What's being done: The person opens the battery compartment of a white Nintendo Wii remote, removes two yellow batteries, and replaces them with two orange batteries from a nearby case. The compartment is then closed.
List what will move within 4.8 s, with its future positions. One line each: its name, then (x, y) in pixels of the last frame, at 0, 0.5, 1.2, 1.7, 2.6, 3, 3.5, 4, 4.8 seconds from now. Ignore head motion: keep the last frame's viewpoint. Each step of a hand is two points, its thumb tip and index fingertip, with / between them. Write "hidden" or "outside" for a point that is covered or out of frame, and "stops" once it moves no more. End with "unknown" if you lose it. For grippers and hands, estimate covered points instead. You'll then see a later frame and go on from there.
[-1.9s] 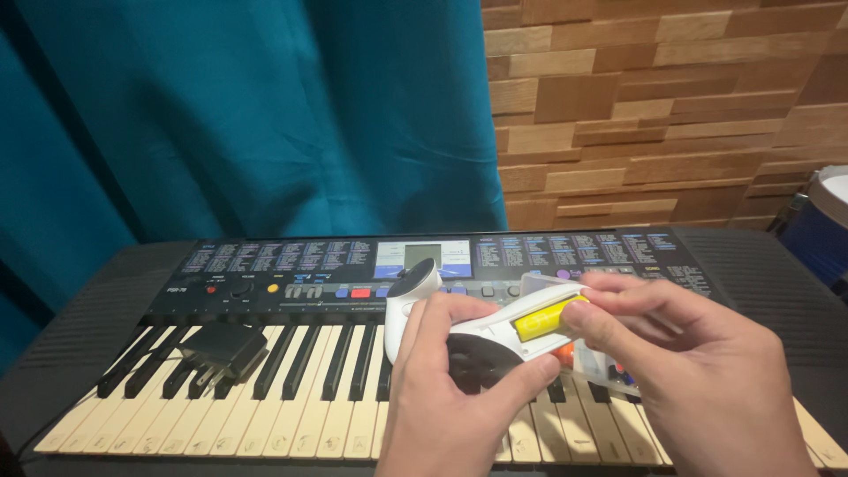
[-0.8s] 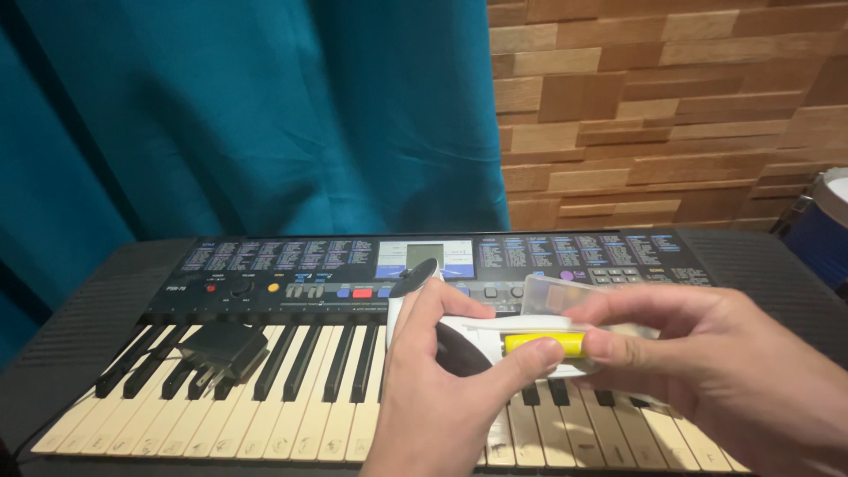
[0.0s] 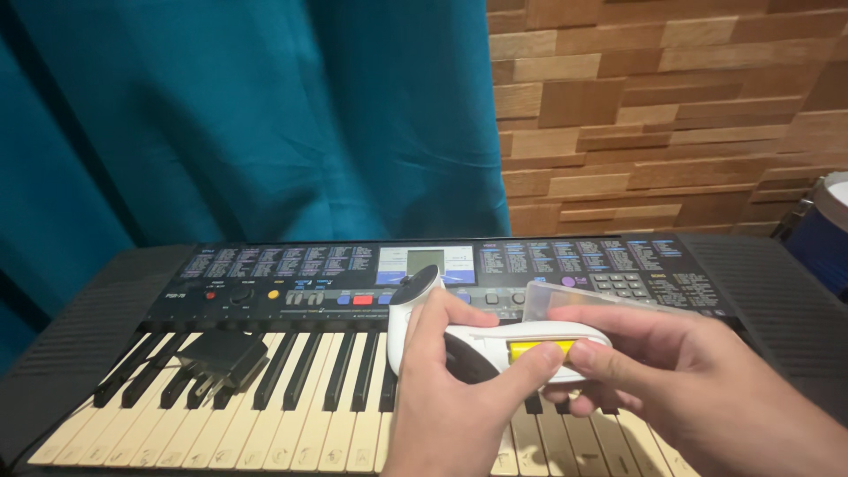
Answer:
white VR controller with black top: (510, 352) (470, 375) (429, 381) (429, 350) (451, 338) (459, 339) (467, 332) stops
yellow AA battery: (542, 351) (497, 371) (450, 373) (451, 339) (475, 327) (482, 328) (492, 322) hidden hidden
white battery cover: hidden (491, 335) (473, 335) (538, 282) (570, 267) (569, 265) (507, 267) (471, 320) (476, 322)
left hand: (548, 353)/(486, 329) (513, 416)/(442, 346) (464, 408)/(401, 352) (464, 367)/(407, 322) (487, 352)/(432, 318) (493, 346)/(441, 321) (509, 340)/(450, 311) (503, 355)/(456, 320) (512, 357)/(464, 312)
right hand: (578, 346)/(561, 326) (555, 378)/(541, 335) (484, 343)/(470, 327) (560, 314)/(550, 300) (544, 314)/(550, 295) (548, 307)/(548, 290) (531, 274)/(501, 270) (491, 329)/(453, 298) (494, 332)/(459, 302)

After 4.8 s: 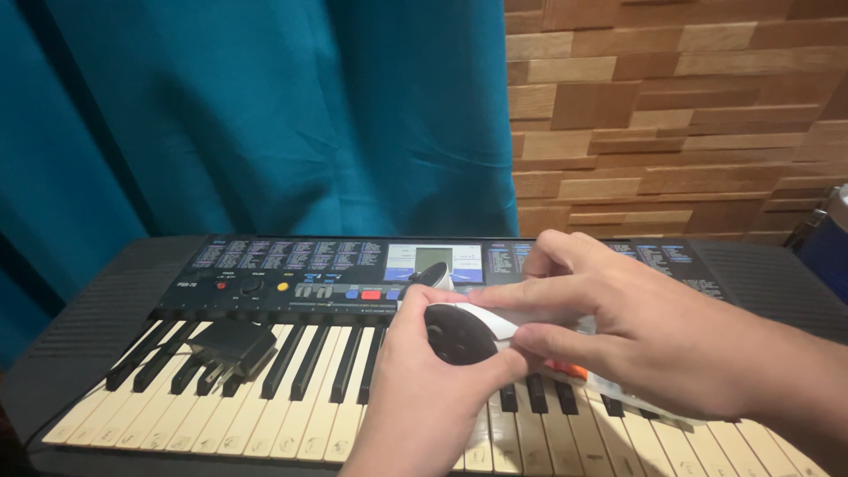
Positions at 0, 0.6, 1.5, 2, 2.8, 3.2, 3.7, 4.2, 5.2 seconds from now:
white VR controller with black top: (480, 334) (490, 332) (491, 333) (492, 334) (497, 318) (507, 327) (496, 327) (502, 324) (510, 332)
yellow AA battery: hidden hidden hidden hidden (529, 306) (543, 321) hidden hidden hidden
white battery cover: (494, 319) (519, 312) (520, 312) (523, 310) (612, 229) (556, 268) (521, 309) (531, 307) (539, 331)
left hand: (526, 357)/(478, 311) (534, 356)/(474, 306) (534, 353)/(469, 311) (533, 357)/(475, 314) (531, 346)/(478, 305) (549, 365)/(487, 314) (536, 353)/(478, 307) (542, 340)/(490, 292) (506, 327)/(484, 304)
right hand: (510, 331)/(473, 301) (512, 338)/(507, 308) (549, 324)/(533, 297) (545, 325)/(518, 295) (636, 266)/(606, 240) (596, 309)/(569, 278) (574, 335)/(532, 297) (586, 356)/(539, 291) (582, 323)/(534, 312)

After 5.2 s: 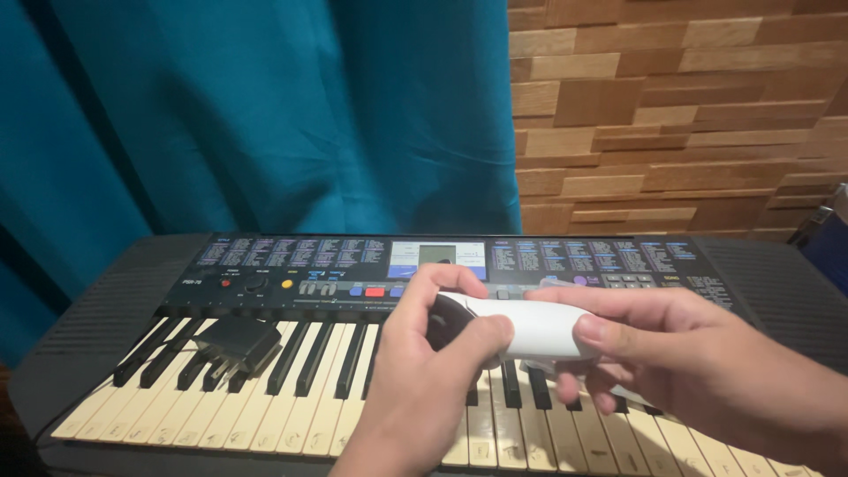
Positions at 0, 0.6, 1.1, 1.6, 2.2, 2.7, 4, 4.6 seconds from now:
white VR controller with black top: (510, 329) (520, 330) (515, 350) (509, 351) (495, 326) (509, 321) (502, 351) (502, 351)
white VR controller with black top: (431, 276) (431, 276) (431, 276) (431, 276) (431, 276) hidden (479, 292) (518, 274)
white battery cover: (539, 327) (543, 333) (540, 351) (515, 370) (492, 345) (500, 344) hidden (494, 359)
white battery cover: hidden hidden hidden hidden hidden hidden (477, 327) (523, 274)
left hand: (506, 323)/(485, 301) (501, 317)/(481, 297) (491, 335)/(458, 304) (498, 327)/(490, 275) (499, 292)/(505, 254) (519, 280)/(520, 228) (479, 294)/(430, 282) (452, 246)/(441, 212)
right hand: (583, 319)/(535, 309) (572, 319)/(554, 323) (578, 349)/(554, 334) (513, 412)/(521, 354) (516, 431)/(517, 400) (510, 441)/(511, 413) (468, 349)/(470, 303) (564, 280)/(495, 291)

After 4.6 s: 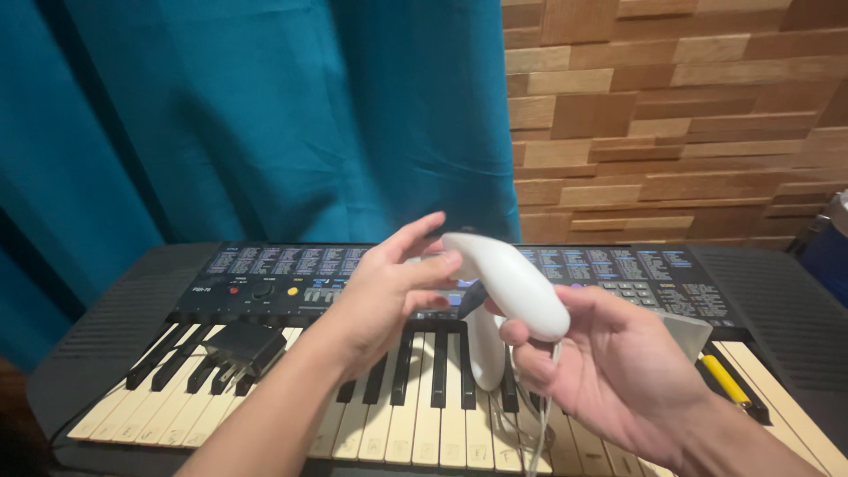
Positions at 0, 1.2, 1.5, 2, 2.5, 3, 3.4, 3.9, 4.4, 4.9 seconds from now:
white VR controller with black top: (504, 282) (508, 308) (517, 315) (513, 318) (504, 324) (421, 304) (355, 254) (391, 248) (428, 273) (477, 294)
white battery cover: (519, 284) (534, 296) (537, 300) (531, 301) (534, 297) (540, 263) (447, 333) (409, 363) (405, 349) (405, 349)
light blue AA battery: hidden hidden hidden hidden hidden (443, 288) (374, 231) (408, 224) (448, 250) (496, 266)
left hand: (451, 257)/(441, 223) (468, 292)/(525, 283) (479, 283)/(526, 300) (473, 293)/(519, 309) (460, 320)/(502, 312) (383, 307)/(431, 297) (318, 253)/(362, 245) (360, 256)/(391, 237) (425, 320)/(416, 261) (497, 349)/(466, 279)
right hand: (558, 289)/(492, 300) (560, 285)/(544, 319) (571, 296)/(571, 337) (558, 297)/(559, 337) (558, 310)/(551, 299) (565, 284)/(556, 276) (477, 351)/(475, 333) (461, 387)/(446, 364) (482, 328)/(489, 310) (497, 285)/(511, 251)

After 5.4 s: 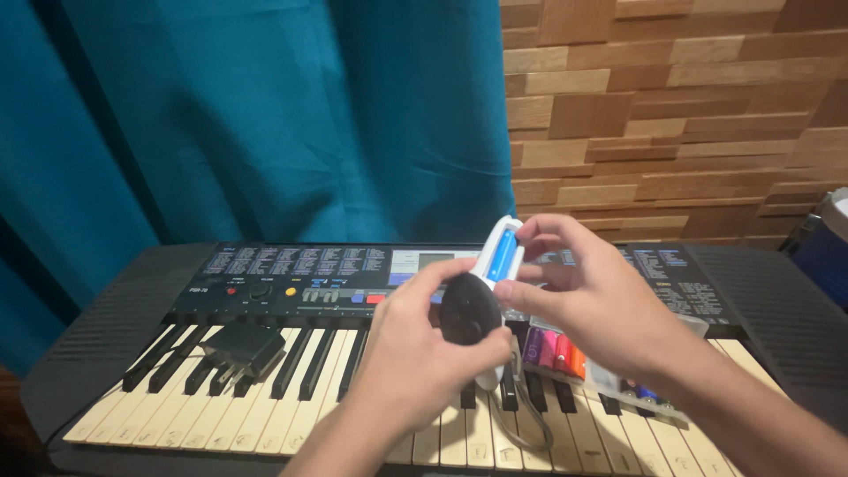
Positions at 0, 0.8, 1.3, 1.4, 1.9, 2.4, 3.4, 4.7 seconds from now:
white VR controller with black top: (486, 280) (496, 283) (506, 289) (507, 288) (515, 295) (524, 291) (523, 282) (461, 280)
light blue AA battery: (502, 254) (516, 254) (526, 256) (526, 254) (536, 263) (540, 260) (539, 259) (757, 267)
left hand: (506, 339)/(473, 263) (517, 336)/(488, 266) (535, 343)/(491, 269) (539, 345)/(495, 269) (539, 352)/(499, 273) (549, 344)/(511, 262) (544, 326)/(511, 245) (478, 327)/(449, 261)
right hand: (508, 290)/(511, 241) (501, 257)/(518, 251) (515, 254)/(527, 248) (519, 254)/(529, 247) (534, 259)/(547, 251) (537, 272)/(546, 252) (538, 263)/(548, 274) (770, 254)/(762, 250)

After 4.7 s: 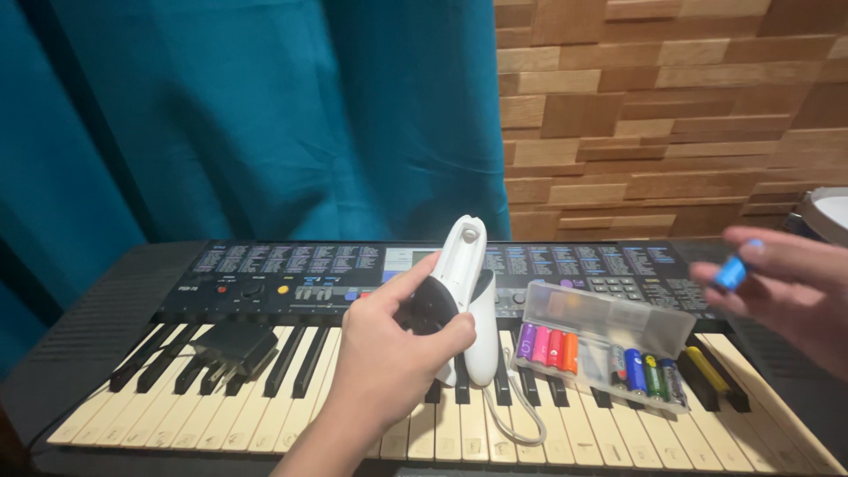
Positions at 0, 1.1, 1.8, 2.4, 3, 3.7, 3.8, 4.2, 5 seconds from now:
white VR controller with black top: (452, 278) (475, 303) (472, 306) (473, 306) (483, 302) (491, 300) stops
light blue AA battery: (737, 266) hidden hidden (695, 327) hidden hidden hidden hidden hidden
orange AA battery: (570, 351) (570, 351) (570, 351) (564, 346) (599, 261) (546, 266) (555, 253) (564, 244) (571, 254)
left hand: (469, 324)/(440, 260) (493, 347)/(464, 276) (488, 350)/(462, 285) (490, 354)/(466, 288) (501, 354)/(473, 281) (510, 353)/(485, 271) stops
right hand: (749, 253)/(742, 249) (695, 328)/(713, 335) (589, 356)/(593, 330) (555, 367)/(565, 330) (619, 289)/(619, 245) (559, 284)/(556, 244) (561, 276)/(568, 229) (577, 272)/(586, 223) (608, 255)/(596, 239)

